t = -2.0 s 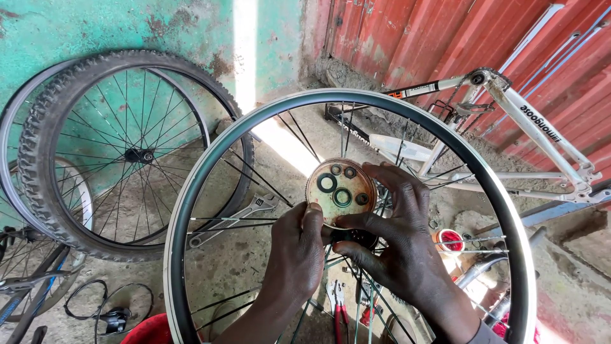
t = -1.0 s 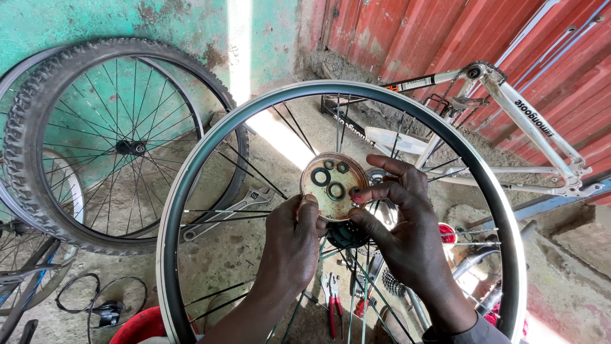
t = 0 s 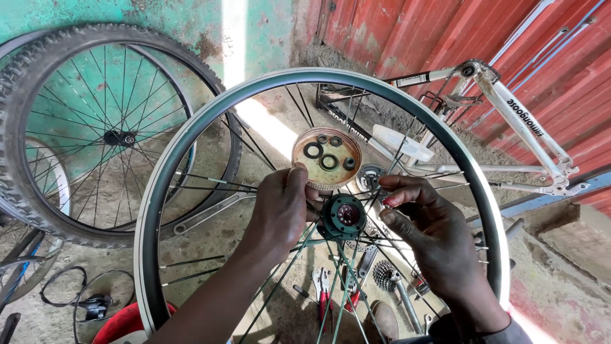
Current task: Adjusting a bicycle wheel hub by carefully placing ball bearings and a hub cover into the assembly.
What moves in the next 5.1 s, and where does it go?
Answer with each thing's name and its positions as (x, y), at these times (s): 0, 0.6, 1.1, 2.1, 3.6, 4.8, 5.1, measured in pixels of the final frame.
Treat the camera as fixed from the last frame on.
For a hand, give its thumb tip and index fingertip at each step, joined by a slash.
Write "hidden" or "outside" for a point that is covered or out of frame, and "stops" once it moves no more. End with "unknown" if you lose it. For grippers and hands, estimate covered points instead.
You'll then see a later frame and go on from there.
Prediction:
bicycle wheel without tire, dark green hub: (341, 217) (351, 230) stops
round lid holding washers and nuts: (327, 158) (342, 170) (342, 172) (338, 171) stops
left hand: (302, 167)/(318, 192) (316, 177)/(327, 205) (314, 177)/(328, 210) (313, 180)/(330, 209) (311, 179)/(326, 209) stops
right hand: (386, 214)/(387, 207) (388, 236)/(390, 229) (373, 253)/(371, 223) (383, 275)/(353, 221) (360, 287)/(353, 236) (351, 280)/(351, 230) (369, 268)/(383, 185)

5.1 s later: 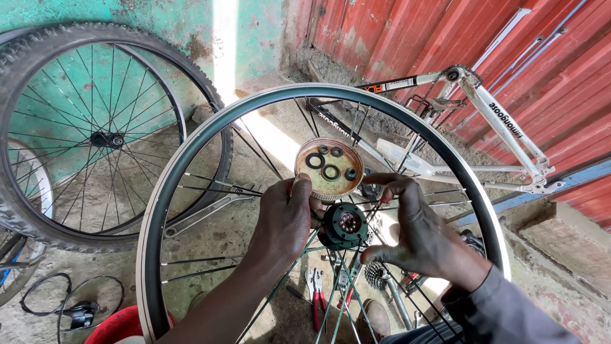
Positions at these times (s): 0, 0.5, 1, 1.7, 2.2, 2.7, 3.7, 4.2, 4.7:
bicycle wheel without tire, dark green hub: (343, 225) (345, 214) (354, 182) (313, 203) (322, 217) (326, 219) (328, 221) (318, 215) (314, 211)
round lid holding washers and nuts: (328, 168) (319, 164) (320, 165) (296, 156) (311, 167) (318, 168) (320, 171) (306, 162) (301, 160)
left hand: (305, 177)/(320, 204) (295, 172)/(311, 199) (296, 181)/(313, 205) (276, 174)/(295, 190) (290, 185)/(307, 199) (294, 184)/(315, 204) (298, 187)/(318, 205) (283, 178)/(301, 195) (279, 175)/(298, 192)
right hand: (364, 263)/(376, 182) (390, 207)/(380, 182) (418, 161)/(395, 174) (369, 209)/(350, 220) (360, 203)/(356, 205) (366, 212)/(341, 181) (365, 200)/(339, 177) (340, 244)/(334, 214) (331, 249)/(325, 212)

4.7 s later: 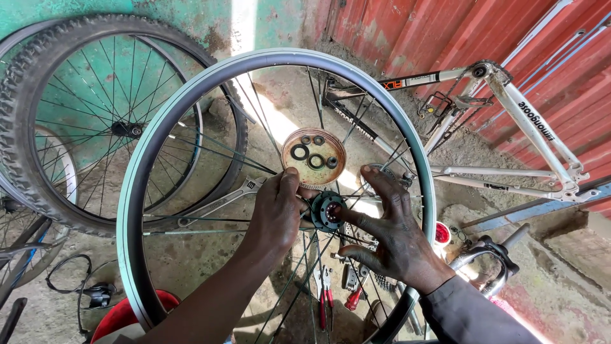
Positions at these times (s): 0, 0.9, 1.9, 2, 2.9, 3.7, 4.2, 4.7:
bicycle wheel without tire, dark green hub: (325, 211) (326, 212) (321, 202) (321, 203) (316, 197) (318, 190) (320, 203) (353, 209)
round lid holding washers and nuts: (313, 158) (313, 160) (303, 151) (303, 150) (295, 147) (285, 140) (284, 152) (290, 163)
left hand: (290, 172)/(309, 190) (291, 172)/(306, 194) (280, 164)/(305, 188) (281, 164)/(304, 188) (273, 163)/(294, 183) (267, 157)/(287, 171) (267, 172)/(283, 183) (273, 176)/(289, 196)
right hand: (341, 251)/(335, 212) (342, 252)/(341, 211) (343, 256)/(331, 200) (338, 257)/(330, 197) (340, 257)/(332, 200) (324, 237)/(369, 175) (338, 227)/(360, 196) (373, 210)/(393, 192)

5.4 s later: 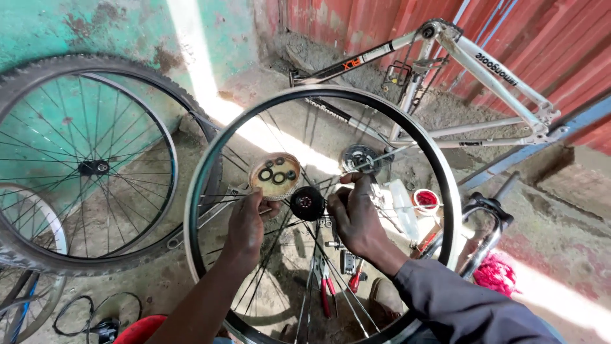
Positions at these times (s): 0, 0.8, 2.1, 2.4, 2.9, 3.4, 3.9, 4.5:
bicycle wheel without tire, dark green hub: (308, 204) (295, 218) (298, 222) (308, 227) stops
round lid holding washers and nuts: (275, 176) (284, 180) (290, 180) (301, 187) (301, 187) (302, 187) (301, 184) (307, 178)
left hand: (257, 190)/(276, 200) (263, 190)/(277, 201) (271, 193)/(287, 216) (282, 199)/(295, 219) (286, 200)/(296, 219) (286, 199)/(292, 211) (284, 201)/(288, 205) (273, 188)/(285, 186)
right hand: (334, 201)/(342, 185) (333, 194)/(333, 190) (334, 189)/(333, 186) (345, 187)/(342, 190) (340, 178)/(347, 180) (306, 225)/(325, 147) (295, 219)/(318, 146) (300, 214)/(328, 143)

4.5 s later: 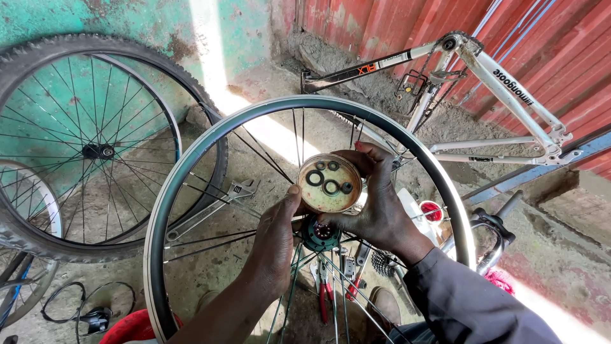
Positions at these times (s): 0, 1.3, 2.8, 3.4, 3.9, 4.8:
bicycle wheel without tire, dark green hub: (321, 233) (294, 211) (222, 173) (219, 172) (216, 168) (280, 201)
round lid holding washers and nuts: (329, 184) (275, 169) (177, 143) (171, 143) (168, 142) (258, 160)
left hand: (294, 193)/(302, 190) (253, 173)/(263, 189) (151, 158)/(172, 153) (146, 158)/(170, 153) (145, 160)/(165, 152) (235, 164)/(248, 168)
right hand: (321, 222)/(355, 151) (373, 164)/(387, 128) (371, 198)/(385, 164) (360, 224)/(360, 201) (384, 222)/(385, 213) (302, 216)/(318, 144)

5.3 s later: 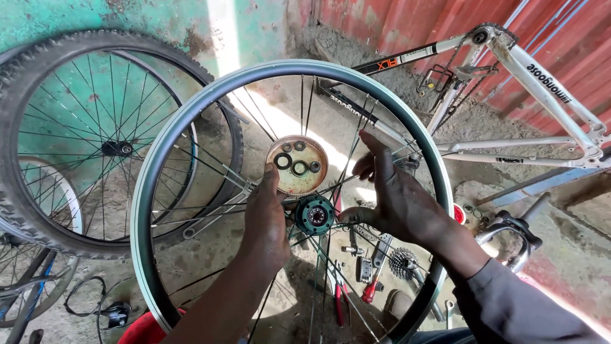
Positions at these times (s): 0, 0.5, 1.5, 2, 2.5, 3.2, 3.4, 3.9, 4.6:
bicycle wheel without tire, dark green hub: (313, 215) (311, 218) (317, 224) (327, 229) (264, 187) (226, 166) (224, 169) (225, 169) (275, 177)
round lid holding washers and nuts: (296, 165) (294, 167) (305, 173) (335, 173) (420, 154) (327, 246) (330, 241) (324, 245) (324, 245)
left hand: (270, 164)/(276, 175) (265, 167)/(272, 176) (277, 173)/(291, 170) (285, 170)/(307, 176) (210, 142)/(241, 147) (164, 137)/(171, 132) (160, 139)/(128, 148) (140, 147)/(134, 139) (182, 141)/(242, 137)
right hand: (338, 216)/(366, 134) (353, 200)/(365, 132) (334, 222)/(366, 126) (317, 209)/(353, 139) (399, 162)/(443, 142) (320, 266)/(340, 238) (335, 252)/(335, 236) (335, 286)/(346, 275) (344, 211)/(381, 157)

